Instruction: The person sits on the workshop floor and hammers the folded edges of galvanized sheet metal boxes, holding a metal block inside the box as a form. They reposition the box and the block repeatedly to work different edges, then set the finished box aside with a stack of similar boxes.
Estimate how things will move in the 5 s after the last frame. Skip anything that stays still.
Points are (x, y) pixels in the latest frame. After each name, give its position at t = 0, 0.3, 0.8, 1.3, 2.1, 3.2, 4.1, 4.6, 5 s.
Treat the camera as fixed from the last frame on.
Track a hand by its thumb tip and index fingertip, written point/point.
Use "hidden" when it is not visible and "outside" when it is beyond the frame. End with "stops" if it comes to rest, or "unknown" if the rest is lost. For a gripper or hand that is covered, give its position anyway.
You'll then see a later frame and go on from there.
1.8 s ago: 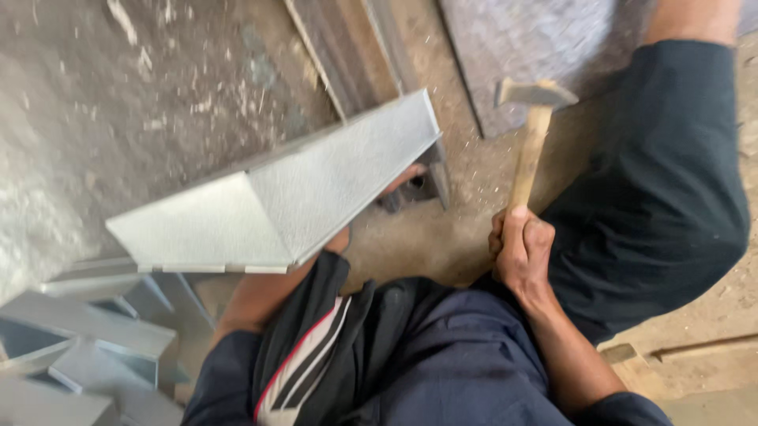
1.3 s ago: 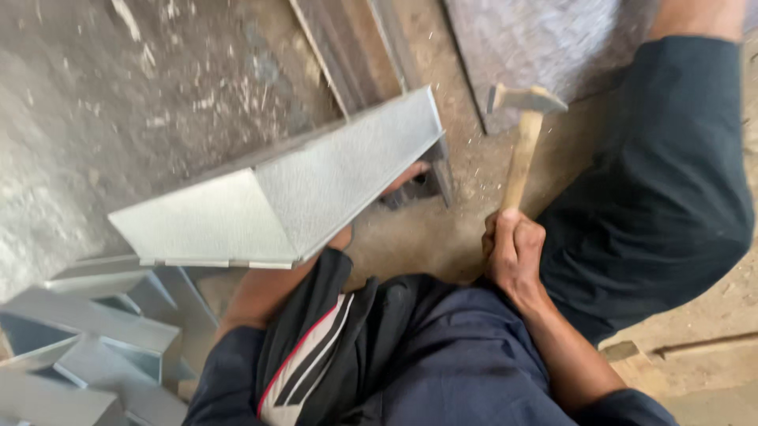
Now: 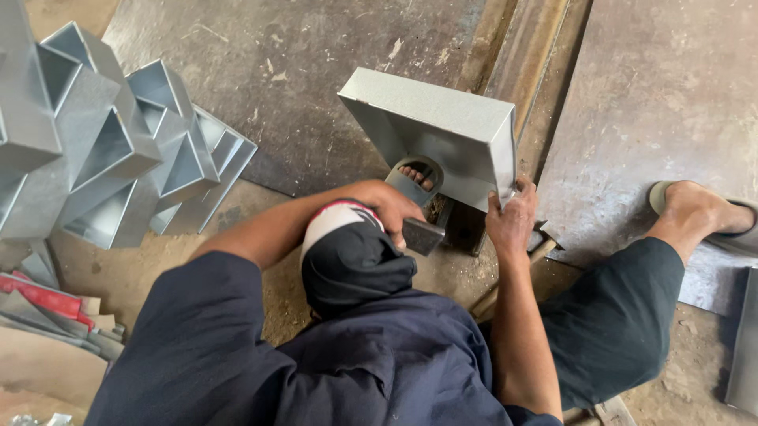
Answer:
galvanized sheet metal box: (432, 136) (434, 133) (479, 172) (493, 167) (475, 169) (466, 180) (462, 178) (465, 176) (468, 174)
small wooden-handled hammer: (529, 258) (529, 258) (529, 258) (529, 258) (529, 258) (525, 319) (559, 322) (538, 309) (568, 320)
dark metal block: (418, 233) (419, 237) (400, 267) (459, 207) (479, 225) (484, 239) stops
left hand: (400, 257)/(421, 250) (395, 252)/(414, 245) (370, 260)/(372, 252) (441, 218)/(470, 208) (476, 237)/(495, 186) (487, 243)/(506, 190) (482, 242)/(497, 187) (485, 242)/(496, 189) (483, 241)/(503, 187)
right hand: (489, 188)/(511, 179) (480, 188)/(498, 197) (502, 185)/(503, 223) (514, 190)/(516, 218) (496, 225)/(506, 219) (520, 337)/(497, 357) (533, 339)/(502, 349) (520, 334)/(494, 339) (520, 331)/(497, 337)

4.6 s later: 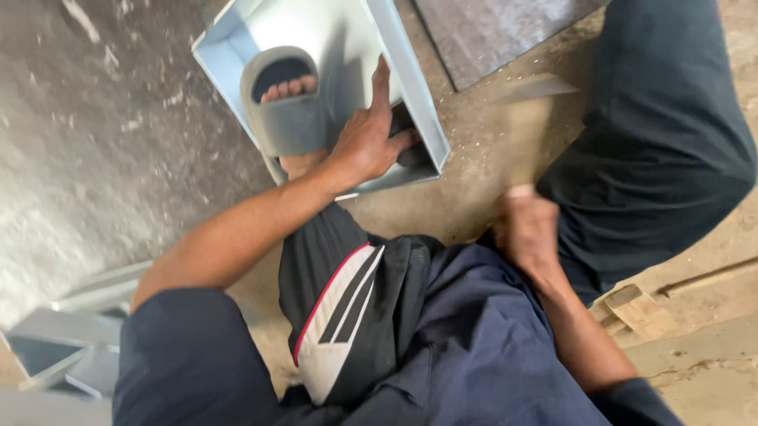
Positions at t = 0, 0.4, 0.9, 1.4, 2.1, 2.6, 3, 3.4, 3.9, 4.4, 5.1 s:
galvanized sheet metal box: (326, 89) (326, 83) (323, 86) (324, 94) (325, 94) (327, 74) (325, 71) (322, 73) (317, 59) (315, 69) (315, 82)
small wooden-handled hammer: (525, 148) (564, 128) (577, 136) (559, 159) (552, 176) (491, 218) (466, 220) (471, 221) (515, 108) (478, 68) outside
dark metal block: (405, 136) (408, 136) (407, 135) (408, 137) (407, 140) (392, 128) (388, 125) (386, 124) (376, 110) (311, 16) outside
left hand: (416, 133)/(370, 58) (414, 132)/(374, 50) (414, 130)/(373, 52) (416, 134)/(371, 53) (415, 132)/(374, 51) (403, 120)/(367, 41) (399, 116)/(358, 39) (396, 116)/(357, 41) (388, 111)/(340, 112) (325, 35)/(291, 11) outside
right hand: (526, 186)/(506, 209) (524, 179)/(507, 201) (549, 185)/(520, 206) (529, 207)/(508, 233) (522, 221)/(504, 250) (494, 213)/(477, 231) (458, 215)/(439, 240) (457, 216)/(434, 241) (508, 102)/(503, 128) (459, 77)/(458, 102) (470, 40)/(480, 68)

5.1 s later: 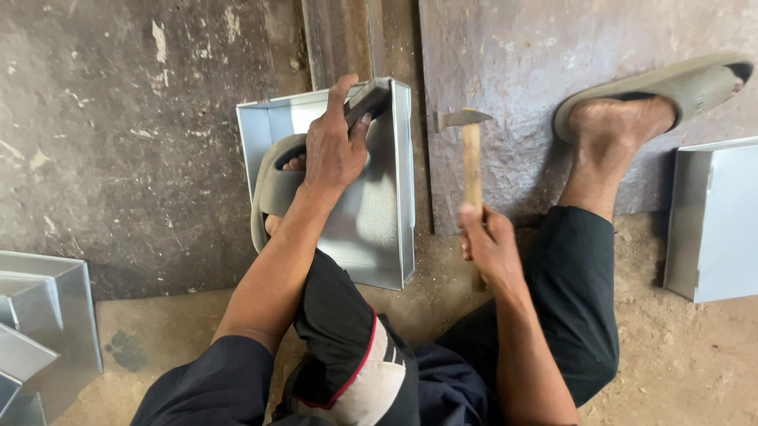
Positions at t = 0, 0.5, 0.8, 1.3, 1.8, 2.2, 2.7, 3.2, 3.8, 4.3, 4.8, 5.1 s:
small wooden-handled hammer: (473, 183) (433, 170) (425, 169) (457, 158) (484, 129) (496, 121) (499, 120) (490, 129) (412, 158) (417, 156) (436, 142) (411, 145)
dark metal block: (368, 102) (358, 85) (357, 83) (361, 95) (364, 97) (362, 96) (361, 97) (357, 98) (354, 95) stops
left hand: (363, 119)/(351, 78) (357, 103)/(350, 67) (355, 97)/(354, 58) (397, 112)/(354, 78) (396, 113)/(355, 78) (393, 114)/(354, 80) (392, 117)/(355, 81) (389, 114)/(353, 79) (384, 113)/(349, 79) (385, 113)/(349, 79) (383, 113)/(346, 78) (380, 109)/(344, 74)
right hand: (460, 209)/(459, 228) (391, 186)/(408, 192) (387, 184)/(396, 190) (455, 184)/(443, 199) (499, 140)/(490, 178) (486, 148)/(475, 181) (481, 152)/(474, 181) (470, 162)/(460, 190) (420, 181)/(405, 212) (418, 181)/(402, 212) (422, 173)/(406, 202) (421, 170)/(407, 198)

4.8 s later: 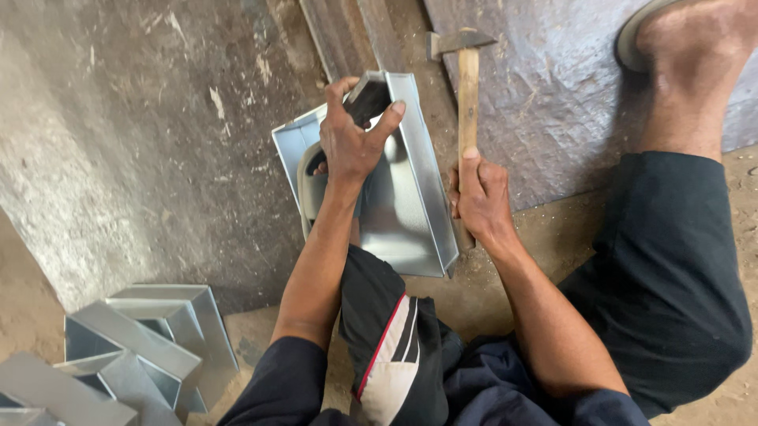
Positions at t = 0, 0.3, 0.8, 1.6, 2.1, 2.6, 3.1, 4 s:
galvanized sheet metal box: (372, 178) (371, 176) (371, 176) (370, 174) (370, 188) (367, 190) stops
small wooden-handled hammer: (468, 118) (443, 130) (443, 130) (452, 125) (494, 109) (540, 81) (507, 112) (451, 178)
dark metal block: (367, 98) (364, 97) (363, 97) (363, 96) (382, 108) (386, 111) (385, 130) (382, 131)
left hand: (400, 107)/(360, 84) (396, 104)/(357, 82) (394, 104)/(354, 81) (395, 104)/(356, 81) (388, 122)/(375, 90) (387, 134)/(377, 84) (377, 157)/(377, 97) (381, 155)/(375, 103)
right hand: (459, 155)/(450, 189) (458, 152)/(451, 185) (457, 149)/(453, 179) (454, 143)/(457, 176) (510, 134)/(514, 172) (547, 96)/(540, 144) (525, 116)/(544, 157) (464, 197)/(454, 238)

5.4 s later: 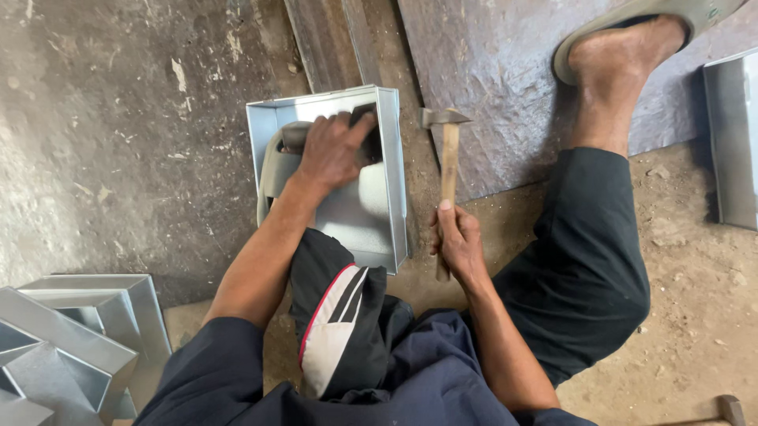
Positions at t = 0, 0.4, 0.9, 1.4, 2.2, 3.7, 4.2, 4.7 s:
galvanized sheet metal box: (334, 178) (334, 179) (335, 175) (334, 170) (348, 194) (345, 203) stops
small wooden-handled hammer: (448, 178) (430, 164) (459, 204) (458, 203) (458, 203) (458, 172) (509, 181) (490, 176)
dark metal block: (362, 133) (359, 123) (365, 114) (357, 160) (361, 206) (372, 145) stops
left hand: (357, 155)/(371, 113) (366, 155)/(374, 114) (372, 142)/(379, 90) (357, 192)/(368, 129) (364, 236)/(374, 170) (368, 164)/(389, 128) (373, 174)/(384, 130) (374, 181)/(379, 136)
right hand: (447, 204)/(437, 228) (449, 182)/(438, 200) (445, 215)/(468, 195) (397, 221)/(408, 183) (429, 209)/(446, 178) (453, 201)/(452, 229) (477, 219)/(450, 234) (472, 211)/(451, 231)

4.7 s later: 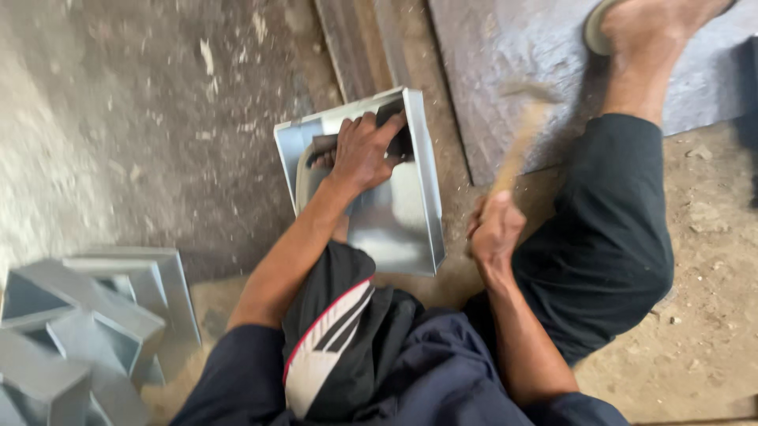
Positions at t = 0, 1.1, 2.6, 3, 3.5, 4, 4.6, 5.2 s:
small wooden-handled hammer: (515, 156) (496, 162) (510, 182) stops
left hand: (396, 162)/(402, 115) (400, 151)/(406, 97) (405, 149)/(407, 89) (404, 149)/(407, 89) (402, 148)/(402, 89) stops
right hand: (495, 193)/(473, 214) (489, 179)/(474, 210) (563, 159)/(522, 155) (539, 162)/(526, 167) (506, 169)/(504, 175) (526, 175)/(516, 172) outside (571, 283)/(552, 256)

